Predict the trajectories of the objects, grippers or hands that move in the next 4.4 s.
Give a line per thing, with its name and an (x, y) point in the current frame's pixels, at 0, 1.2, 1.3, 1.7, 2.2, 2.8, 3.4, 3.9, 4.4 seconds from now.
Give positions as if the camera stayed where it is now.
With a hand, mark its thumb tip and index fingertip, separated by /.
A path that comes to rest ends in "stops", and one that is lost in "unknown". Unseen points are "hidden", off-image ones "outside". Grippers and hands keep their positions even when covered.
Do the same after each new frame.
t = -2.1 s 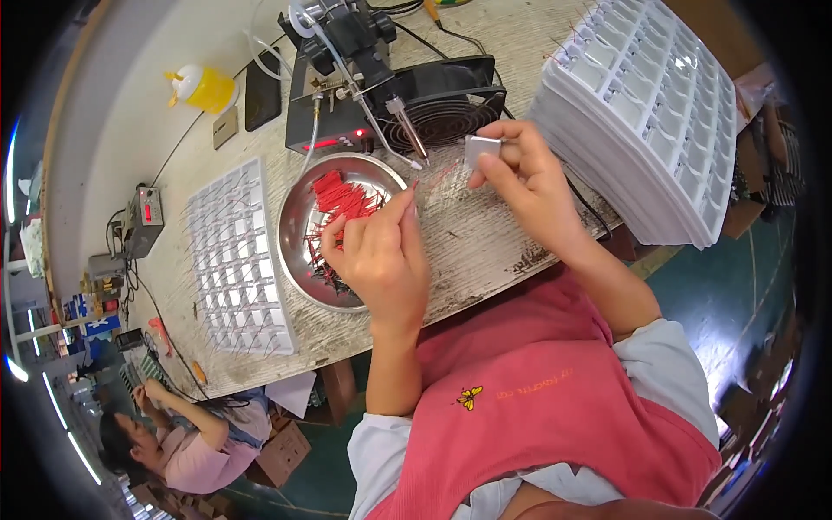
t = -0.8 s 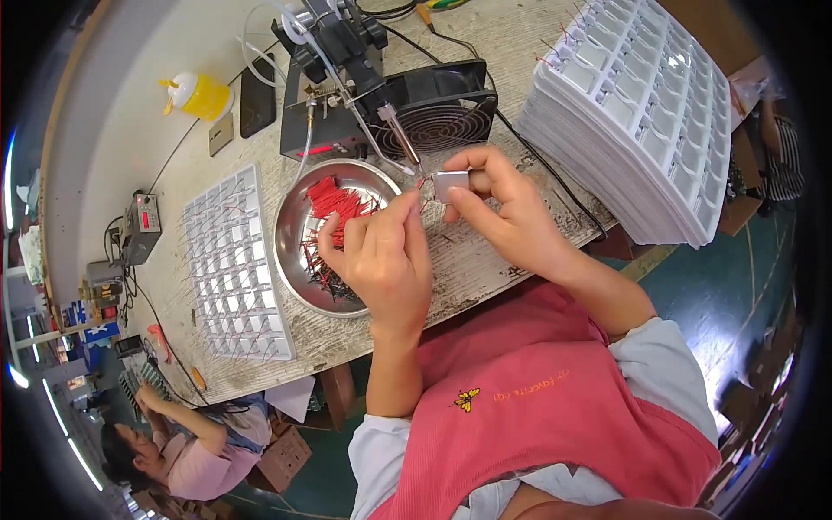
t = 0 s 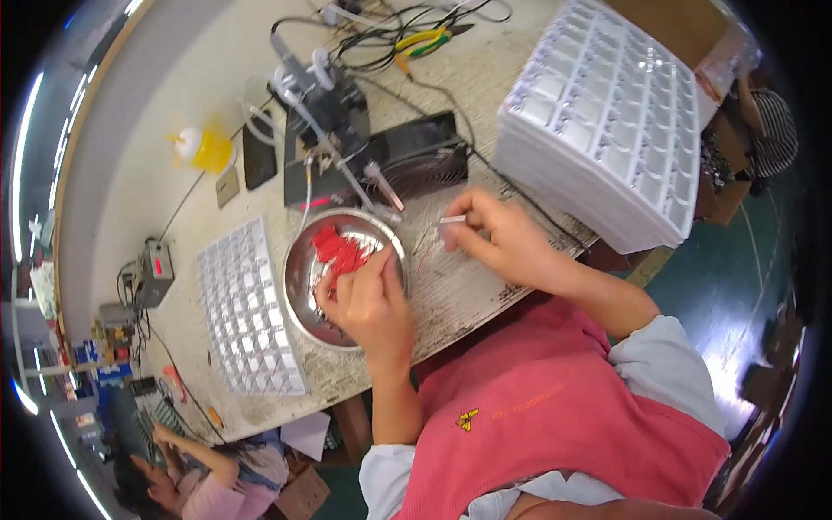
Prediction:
small silver battery cell: (452, 227) (605, 29) (607, 30) hidden hidden hidden hidden hidden hidden
small silver battery cell: hidden hidden hidden hidden (606, 41) (644, 123) (438, 214) stops
small bunch of short red wires: (389, 248) (374, 256) (374, 256) (374, 255) (374, 255) (376, 266) (398, 236) (400, 226) (405, 225)
left hand: (387, 261)/(386, 251) (378, 270)/(371, 258) (376, 271)/(370, 259) (376, 271)/(369, 258) (377, 271)/(371, 256) (376, 277)/(371, 268) (398, 253)/(393, 246) (399, 241)/(394, 232) (403, 242)/(400, 231)
right hand: (452, 231)/(454, 216) (600, 27)/(604, 25) (602, 28)/(606, 27) (603, 26)/(603, 24) (590, 38)/(603, 37) (626, 133)/(632, 89) (439, 224)/(436, 201) stops

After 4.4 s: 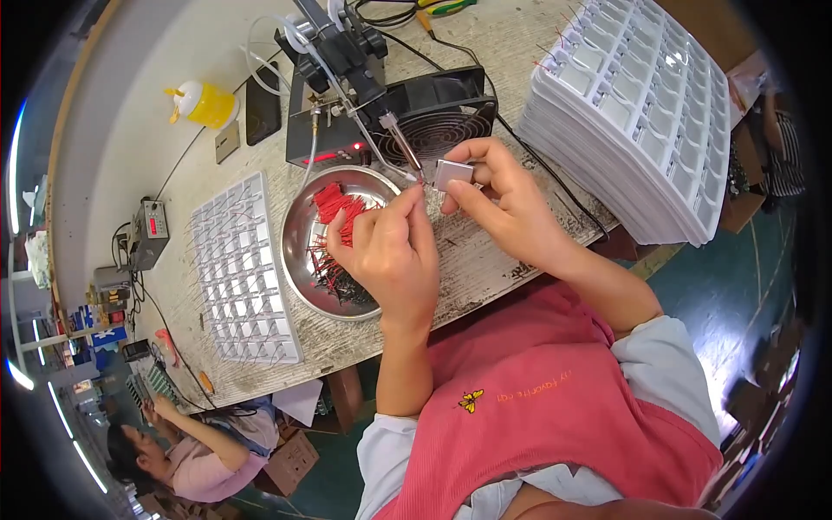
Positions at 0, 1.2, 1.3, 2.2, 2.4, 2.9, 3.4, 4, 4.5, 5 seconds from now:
small silver battery cell: (454, 175) (455, 177) (455, 178) (450, 188) stops
right hand: (454, 188)/(452, 162) (453, 188)/(451, 164) (453, 189)/(453, 165) (450, 197)/(448, 174) stops

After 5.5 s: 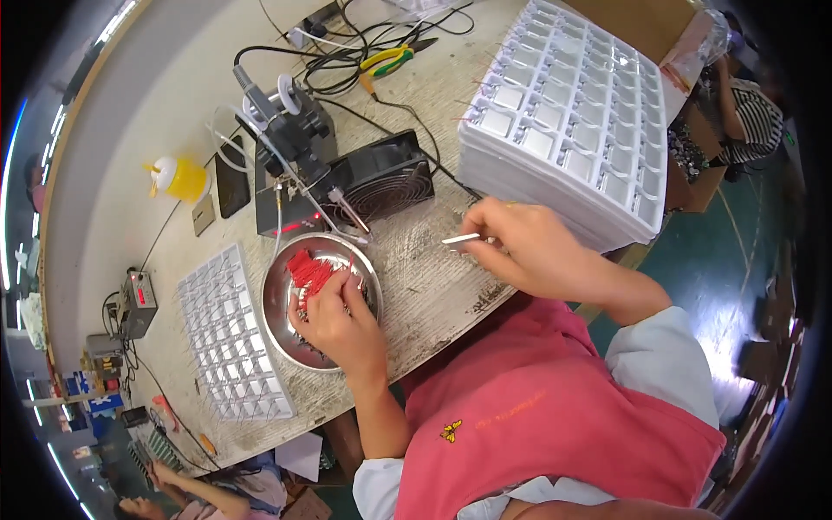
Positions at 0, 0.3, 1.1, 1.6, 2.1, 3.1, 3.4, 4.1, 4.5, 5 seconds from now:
small silver battery cell: (462, 240) (571, 70) (575, 41) hidden hidden hidden hidden hidden hidden hidden
small bunch of short red wires: (350, 266) (329, 279) (318, 288) (305, 309) (316, 321) (312, 315) stops
left hand: (350, 280)/(346, 273) (335, 292)/(328, 282) (318, 307)/(314, 289) (305, 317)/(302, 311) (318, 329)/(314, 328) (321, 328)/(312, 316) (322, 328)/(314, 318) (319, 326)/(314, 321) (315, 322)/(308, 320) (320, 324)/(316, 316)
right hand: (468, 248)/(471, 227) (584, 82)/(584, 66) (571, 39)/(573, 35) (564, 49)/(571, 44) (563, 48)/(573, 50) stops

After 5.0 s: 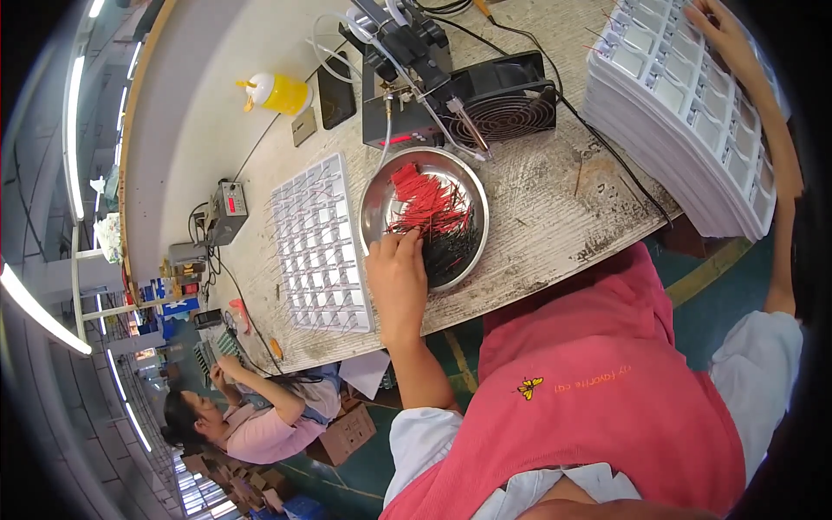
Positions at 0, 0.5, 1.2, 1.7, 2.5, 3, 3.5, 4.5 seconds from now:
small bunch of short red wires: (416, 230) (409, 231) (403, 227) (398, 228) (400, 224) (407, 226) (409, 229) (473, 196)
left hand: (418, 241)/(415, 233) (411, 240)/(408, 235) (405, 240)/(404, 227) (396, 241)/(395, 239) (398, 239)/(398, 233) (401, 238)/(399, 222) (414, 236)/(402, 218) (474, 210)/(472, 208)

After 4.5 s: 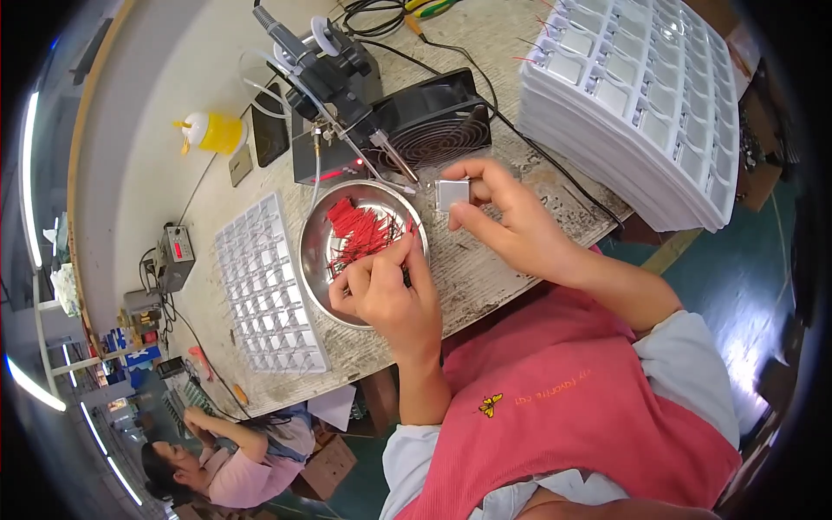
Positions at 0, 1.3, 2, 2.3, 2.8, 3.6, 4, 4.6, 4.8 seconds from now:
small silver battery cell: (452, 194) (452, 187) (458, 180) (479, 159) (448, 193) (450, 196) (451, 198) (458, 197) (481, 198)
small bunch of short red wires: (410, 227) (415, 207) (416, 208) (407, 216) (407, 206) (415, 203) (416, 203) (418, 205) (405, 218)
left hand: (412, 242)/(409, 240) (418, 218)/(413, 218) (419, 221)/(412, 221) (409, 228)/(404, 228) (411, 217)/(404, 216) (419, 215)/(412, 214) (421, 214)/(415, 213) (419, 219)/(413, 218) (407, 230)/(401, 228)
right hand: (456, 212)/(450, 177) (453, 204)/(449, 170) (460, 193)/(460, 164) (483, 169)/(483, 144) (453, 204)/(449, 178) (454, 204)/(452, 181) (456, 208)/(452, 184) (462, 204)/(462, 182) (484, 206)/(488, 186)

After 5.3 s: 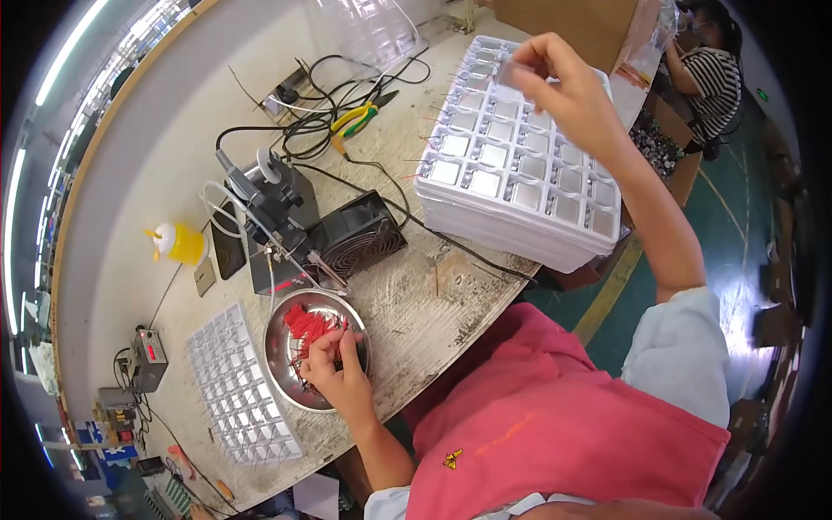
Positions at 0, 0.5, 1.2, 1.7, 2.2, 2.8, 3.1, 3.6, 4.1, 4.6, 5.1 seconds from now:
small silver battery cell: hidden hidden hidden (524, 95) (492, 249) (377, 276) (376, 276) (377, 277) (379, 281) (382, 276) (386, 287)
small bunch of short red wires: (345, 326) (347, 327) (349, 334) (354, 332) (357, 330) (357, 313) (360, 309) (362, 308) (365, 307) (364, 308) (356, 310)
left hand: (345, 335)/(342, 336) (349, 336)/(346, 334) (351, 342)/(347, 341) (357, 340)/(351, 339) (358, 340)/(351, 338) (361, 324)/(356, 322) (363, 320)/(358, 320) unknown
right hand: (515, 82)/(517, 71) (513, 85)/(512, 76) (500, 111)/(514, 104) (513, 101)/(518, 96) (478, 257)/(472, 227) (381, 288)/(372, 263) (381, 288)/(373, 264) (384, 288)/(374, 263) (383, 293)/(377, 269) (388, 287)/(378, 263) (392, 296)/(386, 275)

